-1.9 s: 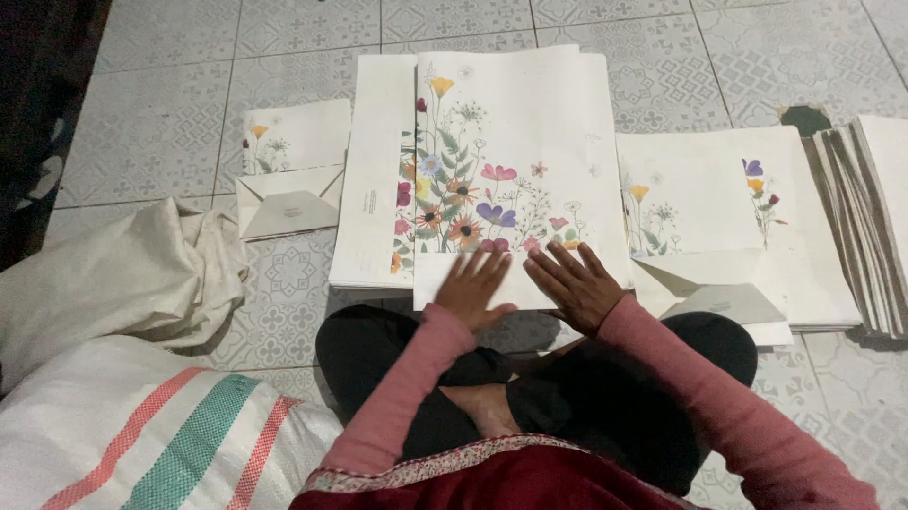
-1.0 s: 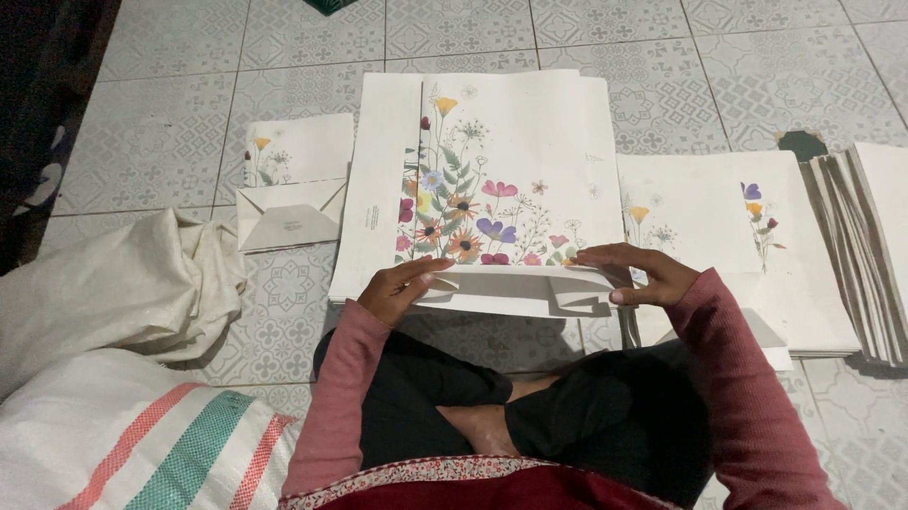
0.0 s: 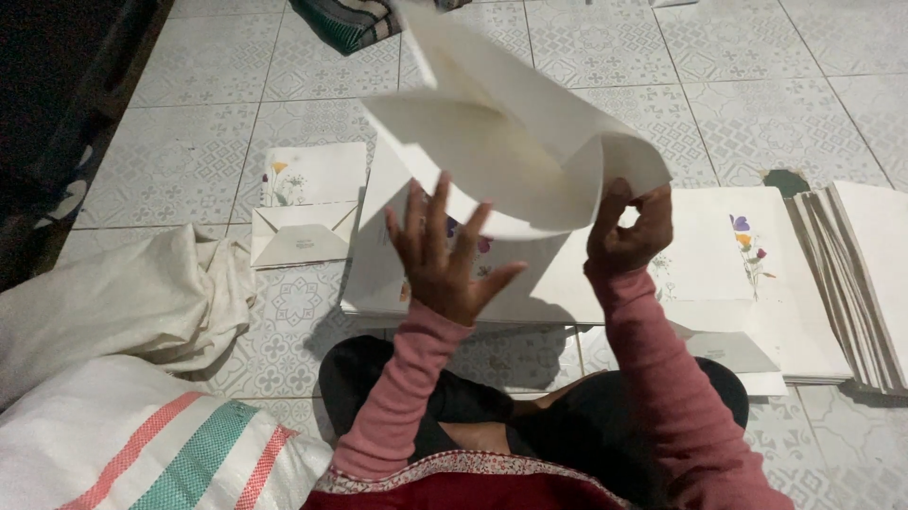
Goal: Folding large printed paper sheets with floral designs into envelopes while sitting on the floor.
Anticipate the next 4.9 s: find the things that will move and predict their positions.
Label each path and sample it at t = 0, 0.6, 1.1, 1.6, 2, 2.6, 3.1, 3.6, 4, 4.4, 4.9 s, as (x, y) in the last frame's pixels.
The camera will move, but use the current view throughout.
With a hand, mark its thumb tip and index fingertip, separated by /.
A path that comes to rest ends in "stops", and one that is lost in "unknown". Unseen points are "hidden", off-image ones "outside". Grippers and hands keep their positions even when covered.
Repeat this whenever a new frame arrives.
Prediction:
large white floral paper bag: (518, 135) (473, 153) (444, 166) (433, 59) (489, 122) (467, 105) (484, 118) (521, 153) (468, 192) (451, 111) (555, 115)
left hand: (532, 268)/(492, 198) (497, 226)/(489, 232) (480, 247)/(485, 225) (437, 69)/(452, 90) (547, 219)/(531, 162) (559, 140)/(546, 159) (538, 207)/(527, 227) (527, 254)/(539, 229) (497, 269)/(490, 266) (432, 174)/(445, 162) (493, 74)/(523, 41)
right hand: (622, 181)/(623, 188) (567, 140)/(562, 145) (537, 167)/(531, 176) (600, 106)/(576, 111) (602, 169)/(618, 192) (618, 209)/(604, 177) (573, 235)/(559, 213) (618, 210)/(565, 196) (577, 214)/(584, 200) (567, 158)/(541, 161) (676, 114)/(650, 82)

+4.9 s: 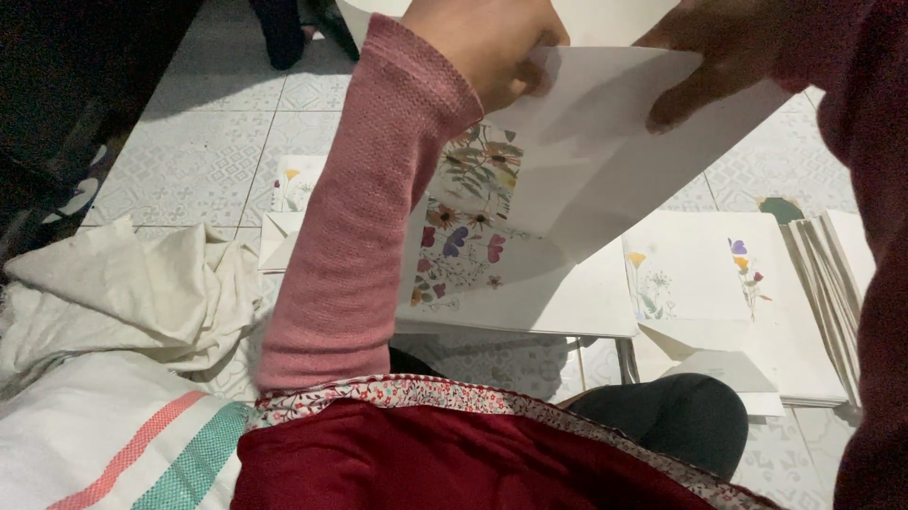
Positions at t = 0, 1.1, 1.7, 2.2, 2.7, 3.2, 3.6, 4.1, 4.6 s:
large white floral paper bag: (575, 120) (567, 112) (550, 102) (549, 102) (548, 94) (548, 98) (549, 93) (548, 109) (537, 108)
left hand: (521, 80)/(550, 52) (567, 129)/(568, 65) (546, 136)/outside (531, 114)/(544, 16) (551, 106)/(549, 78) (533, 115)/(542, 104) (523, 67)/(527, 63) (544, 114)/(535, 96) (543, 121)/(533, 108)

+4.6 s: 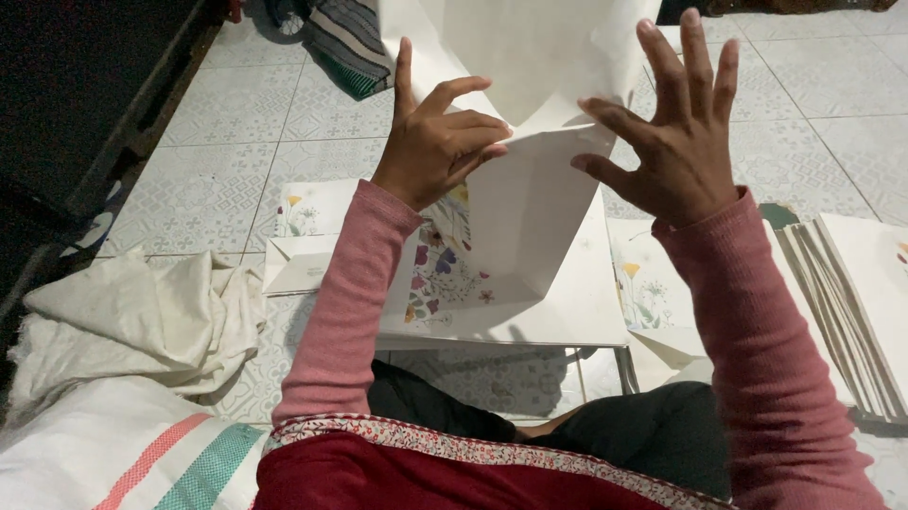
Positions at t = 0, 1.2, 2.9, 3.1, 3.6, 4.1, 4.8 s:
large white floral paper bag: (511, 135) (522, 142) (490, 155) (490, 155) (498, 150) (484, 149) (462, 157)
left hand: (515, 148)/(507, 135) (475, 123)/(487, 88) (465, 102)/(481, 14) (584, 198)/(591, 85) (556, 166)/(559, 145) (553, 189)/(543, 161) (545, 180)/(548, 167)
right hand: (567, 152)/(586, 99) (591, 134)/(582, 124) (624, 87)/(588, 27) (626, 121)/(587, 74) (601, 131)/(616, 124) (602, 43)/(609, 32) (601, 53)/(614, 39)

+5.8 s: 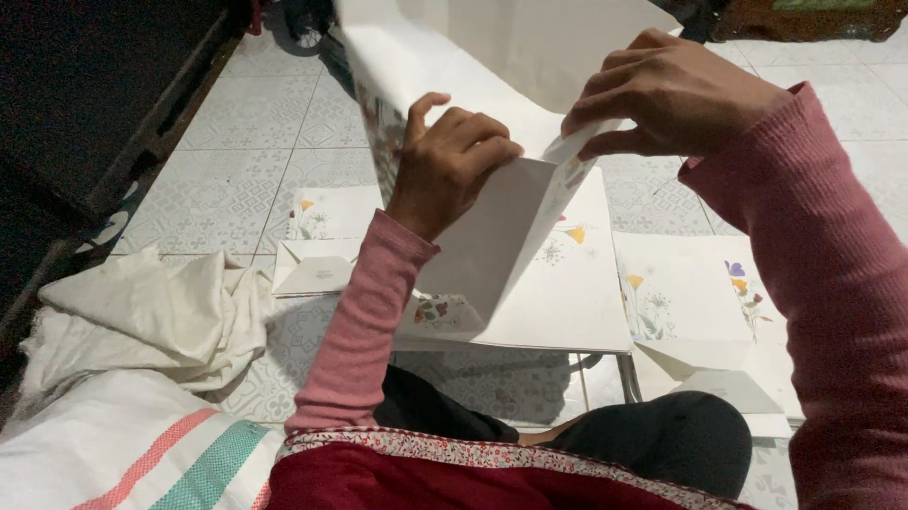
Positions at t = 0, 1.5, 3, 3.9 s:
large white floral paper bag: (490, 149) (475, 192) (474, 242) (473, 246)
left hand: (512, 152)/(511, 153) (535, 275)/(532, 275) (508, 262)/(521, 227) (501, 268)/(503, 263)
right hand: (600, 150)/(577, 127) (539, 284)/(539, 278) (551, 250)/(542, 248) (531, 271)/(537, 251)

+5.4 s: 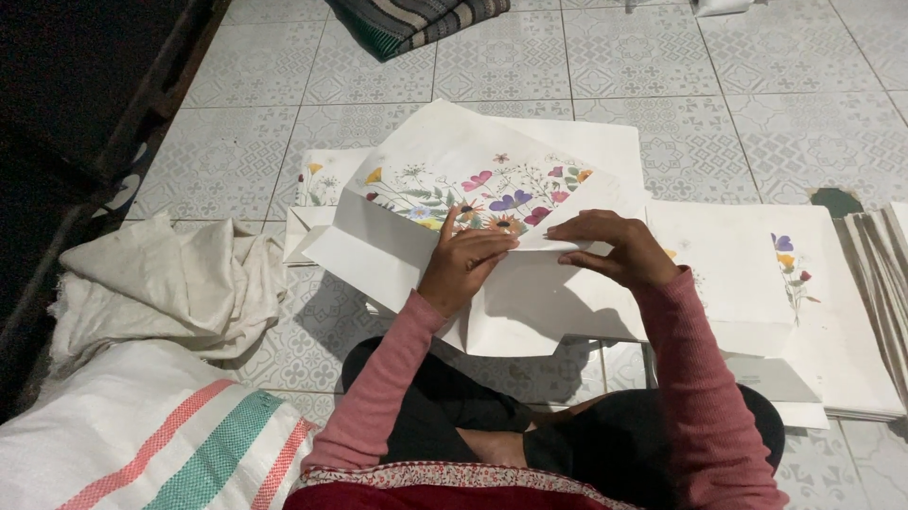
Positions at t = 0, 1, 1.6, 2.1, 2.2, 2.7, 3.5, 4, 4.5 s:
large white floral paper bag: (468, 224) (461, 220) (475, 211) (539, 168) (535, 149) (499, 169) (503, 170) (483, 180) (492, 189)
left hand: (503, 253)/(515, 244) (532, 260)/(531, 245) (474, 240)/(484, 237) (448, 164)/(463, 153) (500, 205)/(498, 151) (470, 262)/(445, 241) (513, 219)/(518, 213) (504, 241)/(498, 207) (524, 273)/(518, 216)
right hand: (564, 258)/(554, 236) (563, 245)/(562, 245) (621, 216)/(618, 220) (660, 170)/(631, 156) (639, 169)/(607, 153) (577, 254)/(571, 243) (545, 252)/(575, 193) (555, 239)/(569, 218) (558, 238)/(570, 202)

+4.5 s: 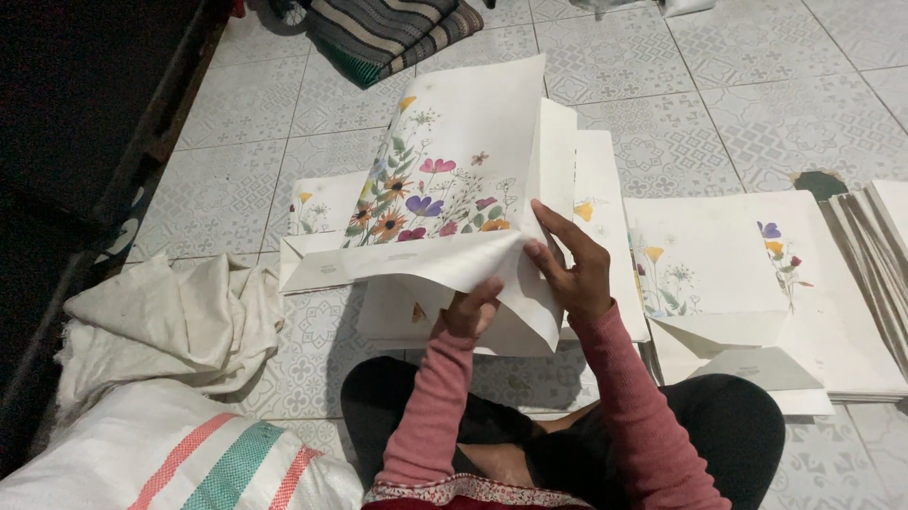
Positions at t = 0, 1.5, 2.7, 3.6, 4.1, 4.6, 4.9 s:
large white floral paper bag: (457, 201) (453, 218) (464, 224) (476, 184) (543, 172) (511, 212) (506, 208)
left hand: (497, 281)/(487, 226) (503, 259)/(487, 229) (488, 237)/(487, 234) (457, 203)/(463, 195) (470, 233)/(475, 216) (472, 248)/(480, 236) (475, 259)/(488, 240)
right hand: (525, 244)/(533, 208) (530, 243)/(536, 231) (510, 246)/(513, 241) (531, 213)/(528, 206) (486, 218)/(489, 214) (523, 247)/(517, 224) (540, 269)/(553, 202)

